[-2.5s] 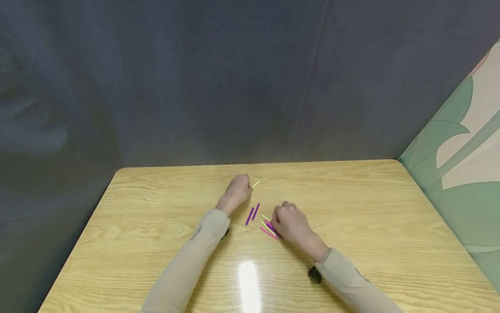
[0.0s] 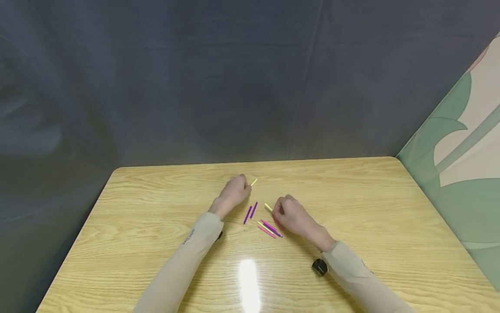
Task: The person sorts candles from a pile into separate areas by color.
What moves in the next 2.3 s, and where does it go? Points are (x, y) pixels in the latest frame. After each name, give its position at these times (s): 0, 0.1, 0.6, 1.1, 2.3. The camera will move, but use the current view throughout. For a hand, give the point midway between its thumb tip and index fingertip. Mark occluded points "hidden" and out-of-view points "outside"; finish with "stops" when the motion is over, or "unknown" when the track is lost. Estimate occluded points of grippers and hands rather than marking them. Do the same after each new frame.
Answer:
yellow candle: (270, 208) (270, 205) (270, 198) stops
left hand: (253, 190) (253, 190) (253, 192) (253, 193) (256, 203)
right hand: (282, 213) (282, 211) (283, 202) (280, 199) (275, 199)

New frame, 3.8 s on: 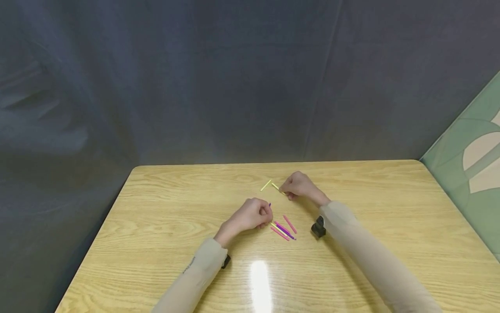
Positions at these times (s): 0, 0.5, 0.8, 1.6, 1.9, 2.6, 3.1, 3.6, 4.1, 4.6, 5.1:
yellow candle: (279, 230) (279, 230) (279, 229) (280, 229) (282, 230) (283, 225) (281, 219) (277, 209) (271, 201) (264, 192) (258, 187)
left hand: (276, 219) (277, 223) (277, 223) (277, 223) (279, 224) (279, 221) (278, 216) (274, 206) (267, 199) (260, 194) (256, 191)

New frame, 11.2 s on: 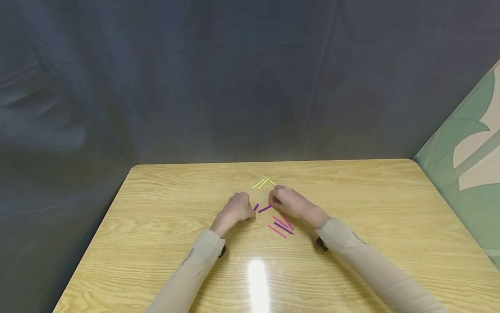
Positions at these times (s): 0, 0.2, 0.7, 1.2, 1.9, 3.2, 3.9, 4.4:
purple candle: (255, 208) (251, 204) (235, 200) (230, 199) stops
purple candle: (265, 209) (265, 209) (264, 208) (264, 208) (264, 208) (262, 206) (255, 202) (248, 196)
left hand: (256, 216) (251, 212) (238, 207) (233, 206) (232, 206) (234, 202) stops
right hand: (277, 204) (276, 205) (276, 205) (276, 205) (277, 205) (275, 204) (268, 199) (262, 194)

